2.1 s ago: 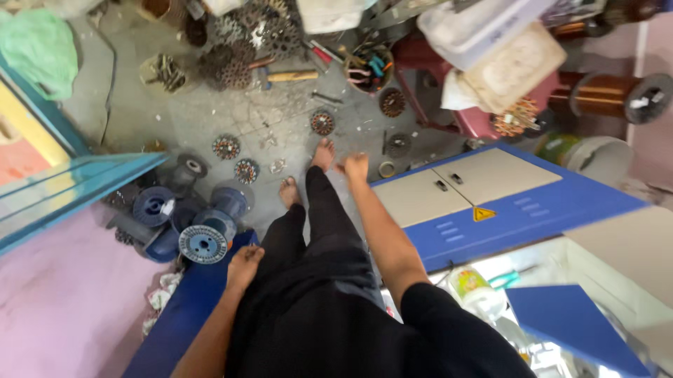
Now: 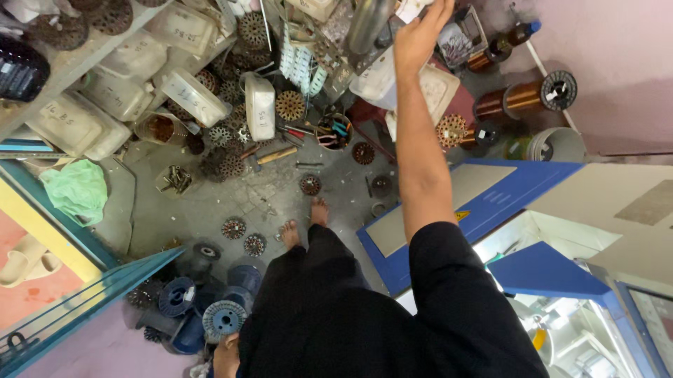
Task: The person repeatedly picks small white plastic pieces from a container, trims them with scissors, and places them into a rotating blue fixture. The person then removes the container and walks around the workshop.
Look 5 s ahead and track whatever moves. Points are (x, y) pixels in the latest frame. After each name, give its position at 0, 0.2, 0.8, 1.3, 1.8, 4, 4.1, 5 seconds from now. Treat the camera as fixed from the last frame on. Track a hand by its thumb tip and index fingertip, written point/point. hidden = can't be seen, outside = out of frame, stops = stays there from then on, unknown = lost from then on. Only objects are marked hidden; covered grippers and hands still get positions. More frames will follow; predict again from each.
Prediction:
left hand: (259, 300)/(260, 295) (261, 288)/(264, 288) (334, 259)/(332, 252) (558, 311)/(562, 301) (536, 322)/(539, 311) (575, 322)/(572, 312) (630, 366)/(628, 355) outside
right hand: (412, 21)/outside (351, 126)/(364, 109) outside unknown

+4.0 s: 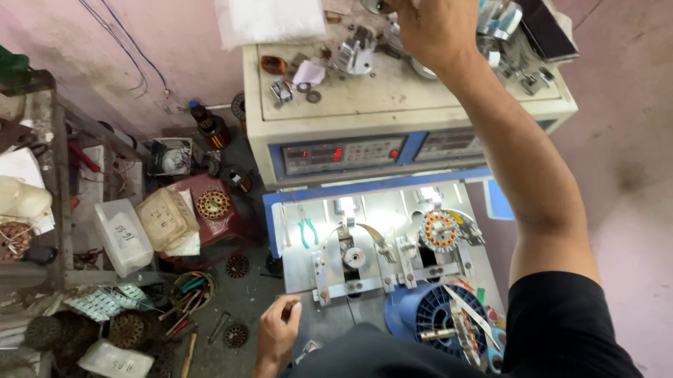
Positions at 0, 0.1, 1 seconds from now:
round silver metal cup fixture: hidden (469, 28) (534, 370)
copper-wound stator with shaft: (464, 332) (464, 332) (435, 285)
left hand: (298, 301)/(297, 296) (324, 293)/(323, 286) (447, 322)/(448, 298)

